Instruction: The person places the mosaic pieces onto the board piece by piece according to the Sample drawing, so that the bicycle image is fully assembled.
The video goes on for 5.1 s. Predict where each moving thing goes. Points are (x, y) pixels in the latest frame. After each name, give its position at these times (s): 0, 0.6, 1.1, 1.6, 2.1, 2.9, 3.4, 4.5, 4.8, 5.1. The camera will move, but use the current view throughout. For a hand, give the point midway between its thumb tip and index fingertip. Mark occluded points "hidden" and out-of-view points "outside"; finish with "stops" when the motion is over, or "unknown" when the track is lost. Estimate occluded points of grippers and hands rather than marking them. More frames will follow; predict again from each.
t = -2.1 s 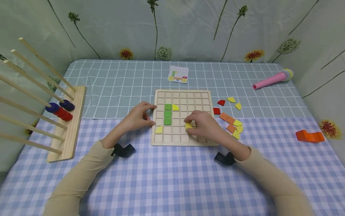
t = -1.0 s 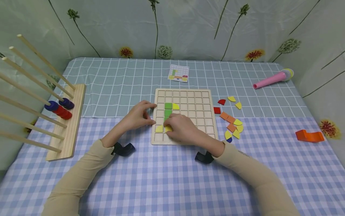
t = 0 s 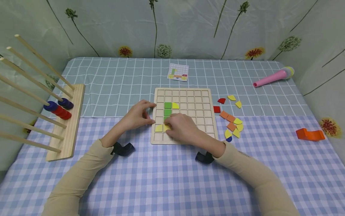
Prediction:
yellow quarter-circle mosaic piece: (228, 134) (228, 134) (228, 134) (228, 134) (227, 132) (223, 131) (203, 131) (160, 136) stops
right hand: (166, 130) (191, 127) (212, 129) (227, 132) (226, 136) (222, 133) (202, 133) (158, 137) stops

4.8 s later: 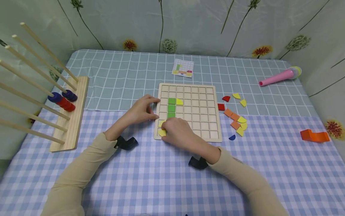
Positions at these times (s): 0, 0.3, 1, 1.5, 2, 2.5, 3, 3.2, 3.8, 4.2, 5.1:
yellow quarter-circle mosaic piece: (244, 127) (244, 127) (244, 127) (244, 127) (244, 126) (244, 126) (244, 126) (244, 126) (244, 125) (245, 128) (220, 125)
right hand: (163, 135) (163, 134) (166, 131) (186, 124) (215, 119) (239, 120) (248, 123) (247, 125) (243, 127) (245, 127) (223, 123)

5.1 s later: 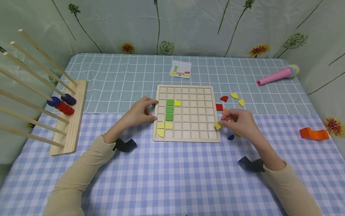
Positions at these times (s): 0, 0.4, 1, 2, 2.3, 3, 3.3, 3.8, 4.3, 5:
yellow quarter-circle mosaic piece: (218, 125) (201, 128) (182, 130) (170, 132) stops
right hand: (220, 123) (203, 125) (183, 128) (171, 130) (170, 131) (171, 133) (171, 131) (174, 129) (194, 121) (219, 113)

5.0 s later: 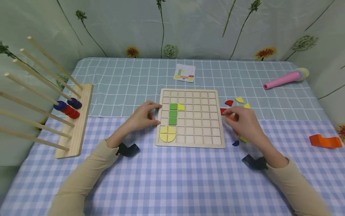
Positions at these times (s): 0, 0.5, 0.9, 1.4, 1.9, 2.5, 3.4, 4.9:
orange square mosaic piece: (231, 117) (231, 117) (231, 117) (231, 117) (232, 116) (217, 123) (196, 126) (181, 130)
right hand: (224, 117) (233, 116) (233, 117) (231, 118) (232, 117) (216, 123) (194, 127) (179, 130)

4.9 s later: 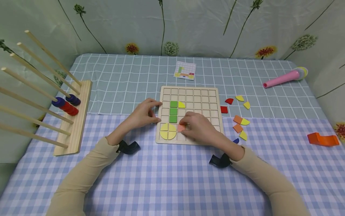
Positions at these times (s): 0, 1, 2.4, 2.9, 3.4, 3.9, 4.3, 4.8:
orange square mosaic piece: (238, 119) (238, 119) (238, 120) (238, 120) (233, 118) (216, 121) (204, 124) (194, 127)
right hand: (179, 128) (203, 123) (239, 120) (237, 120) (232, 120) (215, 122) (203, 125) (192, 127)

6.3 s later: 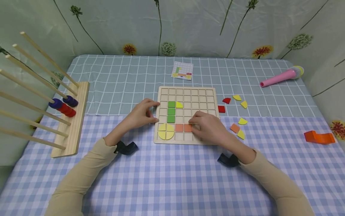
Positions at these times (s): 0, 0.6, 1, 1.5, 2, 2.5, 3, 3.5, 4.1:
orange square mosaic piece: (234, 128) (234, 128) (234, 128) (234, 128) (235, 128) (234, 127) (225, 128) (212, 129) (201, 128)
right hand: (190, 126) (208, 126) (224, 126) (233, 127) (235, 130) (233, 129) (223, 128) (210, 129) (199, 128)

